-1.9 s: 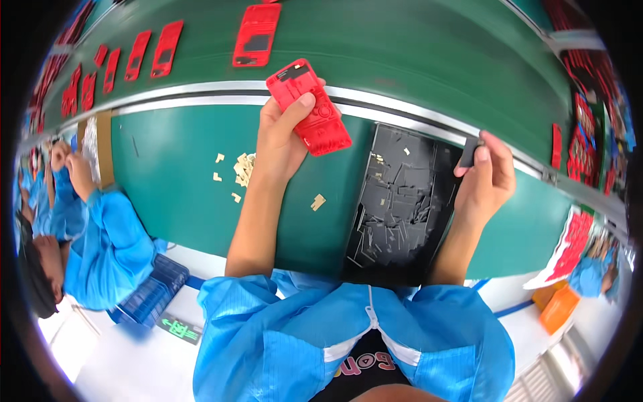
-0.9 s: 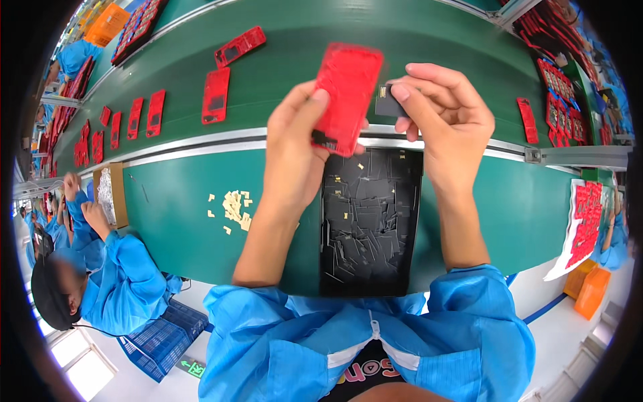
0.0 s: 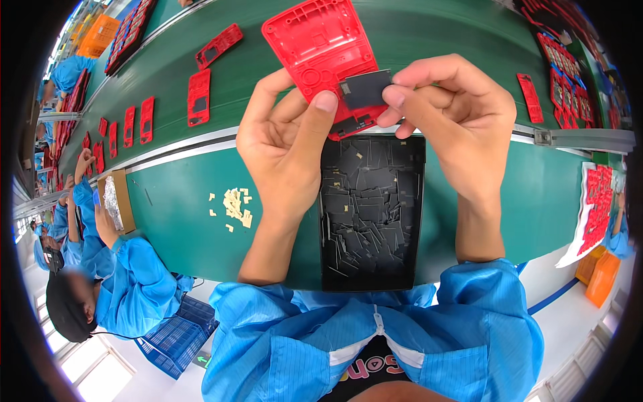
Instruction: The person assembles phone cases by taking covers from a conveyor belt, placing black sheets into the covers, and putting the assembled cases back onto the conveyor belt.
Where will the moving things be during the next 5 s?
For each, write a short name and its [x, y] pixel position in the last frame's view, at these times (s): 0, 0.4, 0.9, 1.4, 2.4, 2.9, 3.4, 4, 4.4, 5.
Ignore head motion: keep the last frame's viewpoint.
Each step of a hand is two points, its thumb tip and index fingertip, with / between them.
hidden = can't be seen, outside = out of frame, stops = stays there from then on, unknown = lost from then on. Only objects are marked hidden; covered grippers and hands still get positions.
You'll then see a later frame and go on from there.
red phone cover: [327, 66] [326, 71] [298, 104] [334, 63] [376, 54] stops
red phone cover: [529, 97] [529, 97] [529, 97] [529, 97] [402, 149] [305, 148] [321, 144] [342, 162] [344, 162] [331, 175]
small black sheet: [366, 88] [361, 96] [343, 108] [357, 73] [382, 60] stops
small black sheet: hidden hidden hidden hidden hidden hidden [413, 182] [382, 181] [371, 180] [363, 188]
left hand: [325, 98]/[309, 65] [326, 102]/[310, 70] [337, 104]/[321, 81] [325, 88]/[300, 69] [389, 128]/[387, 124] [318, 139]/[312, 110] [308, 145]/[320, 118] [348, 168]/[332, 140] [351, 172]/[335, 144] [352, 172]/[339, 132]
right hand: [398, 92]/[397, 72] [391, 98]/[389, 87] [361, 113]/[363, 102] [374, 72]/[374, 80] [412, 162]/[401, 110] [370, 169]/[359, 158] [418, 175]/[423, 165] [408, 171]/[413, 155] [395, 171]/[397, 158] [384, 181]/[386, 170]

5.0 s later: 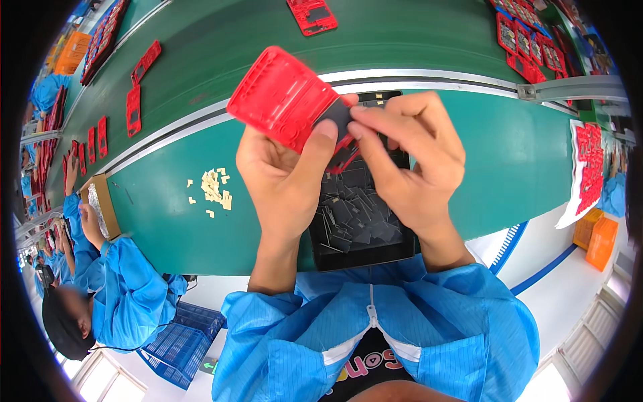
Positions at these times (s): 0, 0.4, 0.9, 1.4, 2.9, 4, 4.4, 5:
red phone cover: [295, 109] [283, 126] [286, 131] [288, 131] [356, 11] stops
red phone cover: [524, 68] [524, 68] [524, 68] [524, 68] [514, 63] [407, 21] stops
red phone cover: hidden hidden hidden hidden hidden [505, 58] [501, 66] [391, 17]
small black sheet: [336, 121] [324, 136] [325, 143] [337, 143] [365, 16] stops
left hand: [327, 121]/[308, 82] [329, 130]/[316, 105] [334, 132]/[339, 115] [334, 135]/[342, 112] [311, 117]/[321, 105] [317, 122]/[331, 115] [316, 123]/[330, 116] [278, 119]/[286, 108]
right hand: [364, 131]/[363, 114] [349, 147]/[349, 131] [350, 144]/[357, 140] [358, 147]/[359, 138] [493, 58]/[509, 53] [513, 71]/[518, 61] [506, 81]/[502, 50] [511, 86]/[510, 93]

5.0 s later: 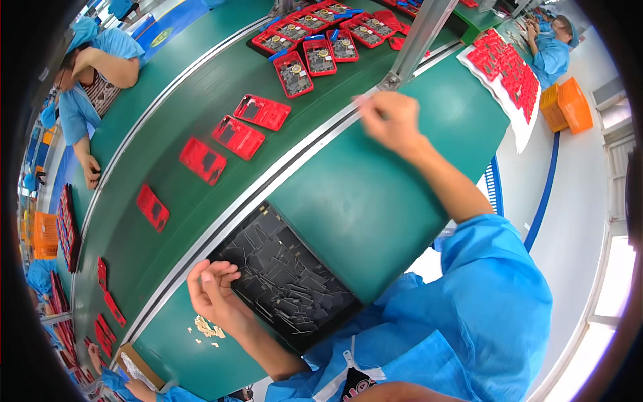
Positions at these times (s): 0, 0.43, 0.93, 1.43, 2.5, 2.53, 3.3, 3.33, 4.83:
red phone cover: hidden [423, 49] [444, 76] [247, 282] [190, 267] [192, 267] [206, 269] [206, 269] [208, 283]
small black sheet: hidden hidden hidden hidden [227, 291] [229, 293] [202, 292] [202, 291] [207, 299]
left hand: [203, 271]/[206, 260] [206, 257]/[211, 251] [207, 266]/[211, 258] [225, 284]/[232, 274] [201, 288]/[186, 266] [203, 288]/[187, 267] [218, 280]/[202, 267] [218, 280]/[202, 267] [227, 278]/[203, 264]
right hand: [358, 103]/[364, 109] [418, 55]/[419, 33] [448, 96]/[462, 73] [290, 277]/[228, 254] [264, 263]/[240, 252] [264, 262]/[241, 251] [242, 258]/[237, 245] [242, 258]/[238, 245] [246, 278]/[235, 271]

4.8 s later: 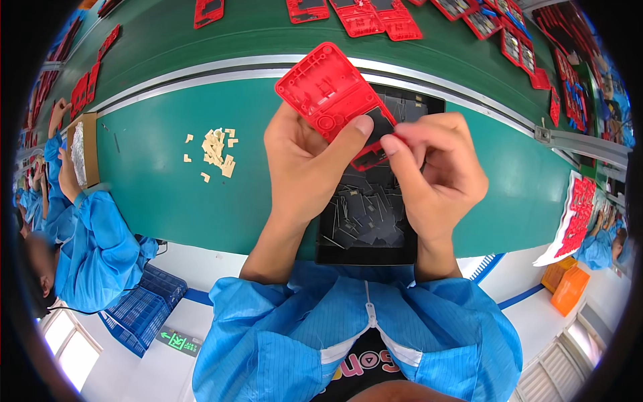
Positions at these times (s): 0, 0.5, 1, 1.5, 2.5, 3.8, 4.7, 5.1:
red phone cover: [340, 106] [335, 115] [412, 19] [400, 3] stops
red phone cover: [555, 107] [555, 107] [555, 107] [555, 107] [529, 66] outside stops
red phone cover: hidden hidden hidden hidden hidden [576, 140] [574, 158] [516, 131]
small black sheet: [375, 127] [354, 139] [421, 26] [420, 12] stops
left hand: [365, 122]/[341, 80] [374, 133]/[363, 106] [263, 91]/[266, 73] [324, 174]/[317, 145] [324, 166]/[315, 134] [230, 166]/[250, 202] [250, 176]/[271, 217] [263, 177]/[275, 219]
right hand: [385, 145]/[399, 128] [375, 144]/[381, 138] [436, 30]/[434, 35] [431, 135]/[446, 106] [523, 71]/[533, 72] [559, 130]/[571, 138] [568, 162]/[567, 170] [513, 145]/[527, 142]

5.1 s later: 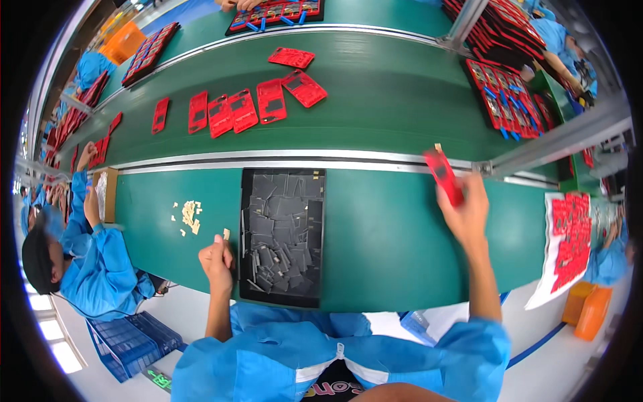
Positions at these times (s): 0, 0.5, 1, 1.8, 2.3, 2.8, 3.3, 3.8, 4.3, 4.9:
red phone cover: [443, 177] [328, 78] [328, 78] [328, 78] [328, 78] [328, 78] [328, 78] [328, 78] [328, 78] hidden
red phone cover: hidden hidden hidden [544, 128] [555, 170] [317, 264] [207, 248] [196, 217] [218, 176] [210, 167]
left hand: [216, 234]/[225, 266] [214, 233]/[222, 263] [186, 220]/[192, 246] [177, 232]/[176, 225] [197, 224]/[201, 245] [248, 251]/[282, 237] [196, 256]/[208, 250] [188, 227]/[196, 217] [210, 185]/[219, 172] [201, 169]/[213, 155]
right hand: [442, 191]/[459, 184] [401, 122]/[409, 109] [541, 163]/[542, 166] [539, 127]/[548, 132] [544, 176]/[569, 180] [338, 283]/[333, 256] [262, 221]/[246, 210] [262, 219]/[254, 209] [280, 238]/[275, 226] [263, 241]/[251, 234]

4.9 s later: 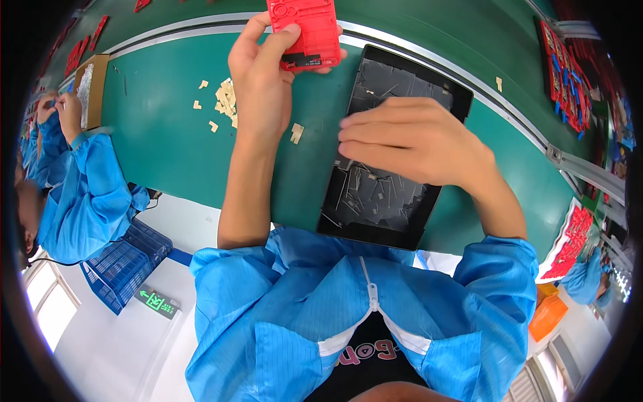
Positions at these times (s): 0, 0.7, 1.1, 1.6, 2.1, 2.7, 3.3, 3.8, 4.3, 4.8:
red phone cover: [304, 27] [316, 57] [311, 54] [302, 56] [306, 45] [394, 67] [401, 69] [399, 73] [398, 76] [363, 80]
small black sheet: hidden hidden hidden [411, 107] [469, 137] [452, 123] [422, 102] [421, 103] [415, 104] [397, 110]
left hand: [291, 26]/[310, 12] [297, 20]/[313, 14] [295, 24]/[311, 14] [285, 26]/[301, 13] [289, 26]/[305, 12] [384, 88]/[388, 59] [394, 95]/[393, 71] [393, 98]/[390, 74] [395, 104]/[392, 72] [390, 99]/[397, 81]
right hand: [374, 158]/[360, 145] [348, 232]/[357, 217] [337, 224]/[346, 213] [458, 147]/[434, 119] [484, 151]/[481, 133] [456, 134]/[474, 105] [438, 120]/[450, 111] [434, 121]/[447, 109] [430, 121]/[441, 108] [406, 124]/[416, 115]

